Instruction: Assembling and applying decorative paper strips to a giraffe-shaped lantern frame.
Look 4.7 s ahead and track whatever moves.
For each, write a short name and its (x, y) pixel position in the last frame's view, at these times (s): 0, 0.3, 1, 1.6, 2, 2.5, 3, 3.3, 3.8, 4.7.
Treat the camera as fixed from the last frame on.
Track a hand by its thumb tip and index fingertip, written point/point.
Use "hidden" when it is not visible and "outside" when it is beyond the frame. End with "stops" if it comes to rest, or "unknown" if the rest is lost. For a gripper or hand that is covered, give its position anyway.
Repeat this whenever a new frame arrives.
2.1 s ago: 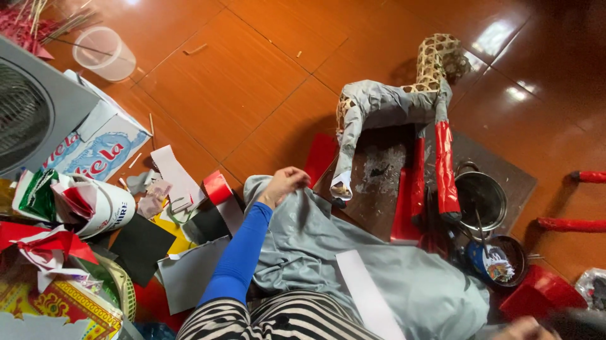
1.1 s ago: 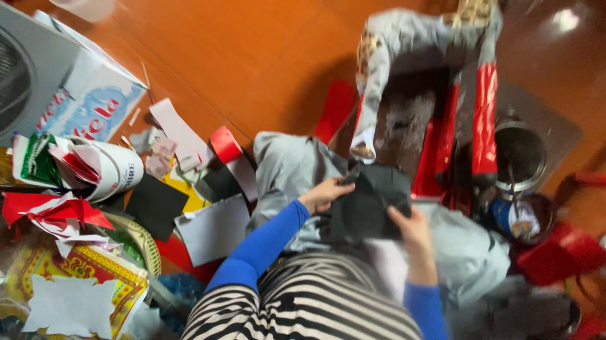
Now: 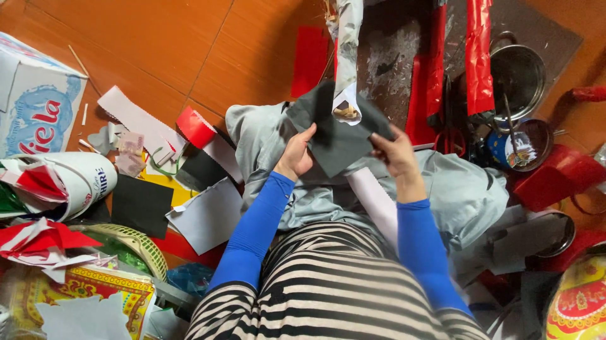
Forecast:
giraffe-shaped bamboo lantern frame: (417, 33) (417, 33) (417, 33) (417, 33) (423, 35) (416, 48) (419, 43) (420, 38) (422, 37) (426, 55)
black paper sheet: (339, 130) (359, 113) (350, 97) (365, 103) (365, 112) (377, 120) (379, 126) (370, 121) (370, 118) (364, 123)
left hand: (315, 124)/(329, 125) (327, 107)/(345, 108) (345, 106)/(349, 97) (353, 89)/(356, 91) (356, 96)/(347, 80) (366, 101)/(355, 84) (367, 106)/(357, 89) (365, 105)/(355, 91) (361, 102)/(354, 89) (361, 98)/(354, 84)
right hand: (376, 133)/(374, 128) (397, 129)/(412, 100) (368, 89)/(373, 89) (368, 94)/(373, 92) (366, 102)/(371, 100) (398, 122)/(395, 112) (378, 142)/(382, 137) (368, 116)/(370, 120) (371, 119)/(371, 112) (371, 105)/(369, 99)

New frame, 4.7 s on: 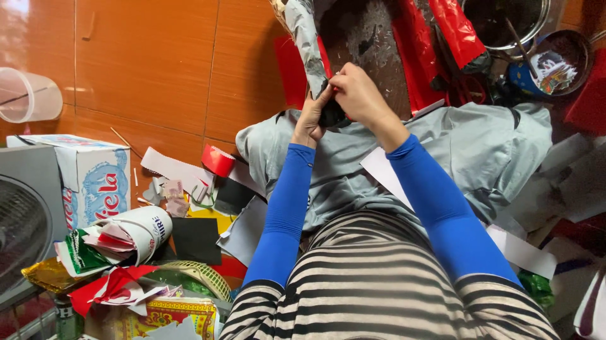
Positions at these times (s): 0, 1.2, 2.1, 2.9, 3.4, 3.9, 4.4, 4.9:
giraffe-shaped bamboo lantern frame: (377, 19) outside outside outside outside outside stops
black paper sheet: (330, 110) (325, 112) (322, 117) (327, 109) (334, 126) (347, 118) stops
red paper strip with white back: (386, 175) (385, 174) (480, 76) (347, 127) (284, 117) (306, 113) (347, 87) (358, 84)
left hand: (329, 86)/(323, 74) (323, 89)/(325, 87) (318, 92)/(322, 87) (327, 74)/(334, 75) (301, 65)/(326, 83) (323, 90)/(327, 84) (321, 97)/(327, 95) (327, 96)/(321, 90)
right hand: (336, 89)/(333, 84) (400, 170)/(400, 157) outside (326, 99)/(310, 88) (328, 106)/(310, 98) (354, 107)/(351, 102) (374, 86)/(371, 82) (371, 92)/(372, 92)

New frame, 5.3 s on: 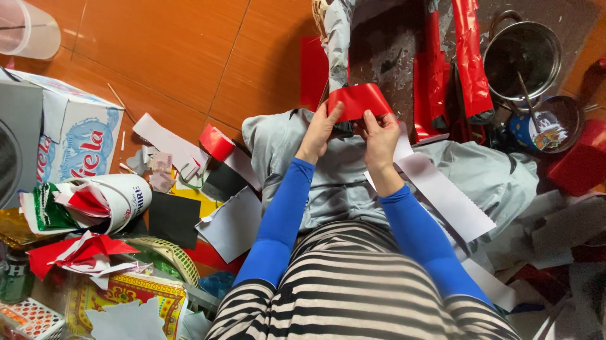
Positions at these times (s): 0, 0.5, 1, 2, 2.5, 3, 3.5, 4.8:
giraffe-shaped bamboo lantern frame: (400, 24) (403, 10) (411, 11) outside outside outside outside outside
black paper sheet: (343, 128) (348, 131) (353, 133) (351, 138) (350, 141) (347, 146) hidden (342, 152)
red paper strip with white back: (365, 101) (395, 126) (416, 141) (287, 62) (364, 73) (400, 96) (377, 93) (287, 31)
left hand: (337, 103)/(341, 96) (343, 108)/(349, 100) (344, 110)/(334, 91) (320, 73)/(319, 70) (356, 106)/(337, 82) (362, 119)/(350, 97) (364, 114)/(354, 94) (309, 40)/(276, 16)
right hand: (369, 109)/(368, 106) (341, 110)/(358, 87) (344, 86)/(333, 96) (348, 97)/(345, 90) (366, 100)/(360, 99) (438, 112)/(417, 116) (342, 104)/(348, 101) (333, 102)/(356, 77)

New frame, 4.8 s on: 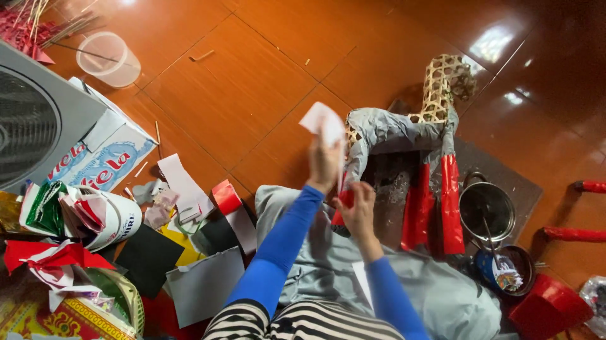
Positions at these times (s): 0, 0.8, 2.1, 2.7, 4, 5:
giraffe-shaped bamboo lantern frame: (402, 132) (400, 135) (406, 138) (404, 133) (401, 138) (390, 145)
black paper sheet: (339, 229) (340, 232) (344, 233) (340, 231) (343, 239) (336, 246)
red paper strip with white back: (327, 132) (382, 193) (334, 169) (376, 182) (333, 181) (362, 187)
left hand: (341, 142)/(327, 122) (361, 200)/(359, 189) (338, 160)/(312, 137) (361, 183)/(347, 170) (331, 159)/(316, 137) (358, 188)/(358, 188)
right hand: (342, 190)/(362, 177) (409, 192)/(414, 188) (349, 176)/(341, 177) (375, 181)/(377, 177) (350, 171)/(345, 169) (393, 186)/(392, 189)

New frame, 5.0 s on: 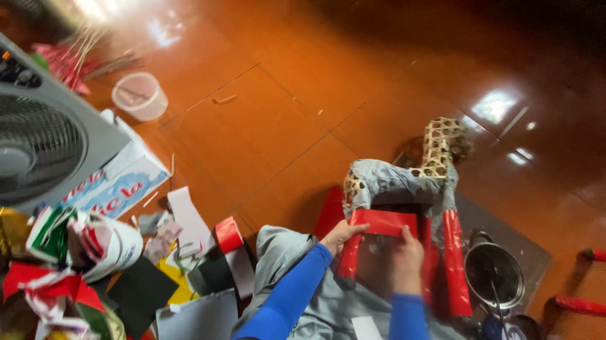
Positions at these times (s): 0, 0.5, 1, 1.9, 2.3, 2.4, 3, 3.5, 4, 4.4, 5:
giraffe-shaped bamboo lantern frame: (404, 184) (401, 186) (411, 179) (408, 172) (404, 176) (404, 178) (407, 185) (412, 184) (415, 181) (412, 180) (416, 174)
red paper strip with white back: (374, 224) (352, 233) (357, 245) (354, 237) (352, 242) (353, 243) (357, 248) (361, 250) (365, 237) (364, 239) (372, 227)
left hand: (370, 225)/(370, 225) (357, 223)/(356, 227) (354, 205)/(357, 208) (355, 191)/(352, 180) (356, 189)/(351, 188) (356, 190)/(352, 189) (362, 198)/(361, 197) (364, 197)/(357, 189) (363, 193)/(358, 175) (362, 194)/(353, 172) (352, 228)/(337, 210)
right hand: (406, 226)/(405, 229) (358, 209)/(360, 214) (368, 200)/(359, 200) (367, 205)/(360, 202) (363, 206)/(356, 207) (363, 208)/(356, 209) (370, 214)/(362, 215) (375, 216)/(367, 217) (364, 257)/(359, 250) (362, 260)/(359, 250) (373, 251)/(370, 239)

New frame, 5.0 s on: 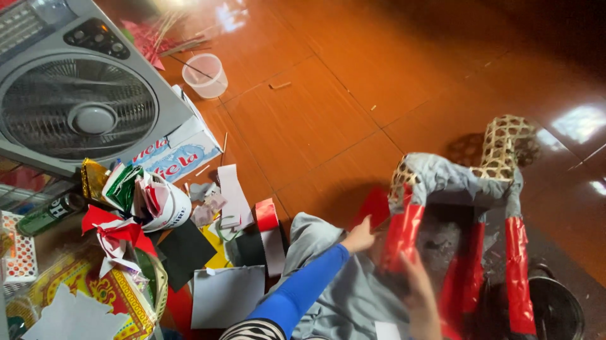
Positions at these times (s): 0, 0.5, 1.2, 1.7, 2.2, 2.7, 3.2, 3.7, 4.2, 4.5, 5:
giraffe-shaped bamboo lantern frame: (461, 184) (428, 142) (347, 117) (347, 114) (334, 132) stops
black paper sheet: hidden hidden hidden hidden hidden (284, 226) (281, 212) stops
red paper strip with white back: (403, 231) (416, 198) (364, 174) (363, 172) (351, 185) (350, 186) (345, 176) stops
red paper strip with white back: (386, 331) (386, 331) (386, 331) (386, 331) (386, 331) (386, 331) (366, 333) (361, 339) (405, 315) (450, 263) (494, 249)
left hand: (382, 231)/(369, 210) (367, 225)/(370, 217) (310, 196)/(306, 182) (303, 191)/(297, 169) (299, 207)/(296, 188) (289, 206)/(293, 187) (325, 281)/(332, 278) (358, 300)/(367, 280) (350, 251)/(349, 247) (369, 261)/(372, 256) (393, 264)/(397, 261)
right hand: (401, 254)/(400, 243) (409, 241)/(398, 231) (345, 220)/(358, 197) (336, 223)/(355, 197) (330, 233)/(347, 208) (338, 241)/(355, 213) outside/(379, 323) (365, 308)/(363, 299) (430, 329)/(437, 302) (478, 254)/(493, 236) (532, 245)/(520, 228)

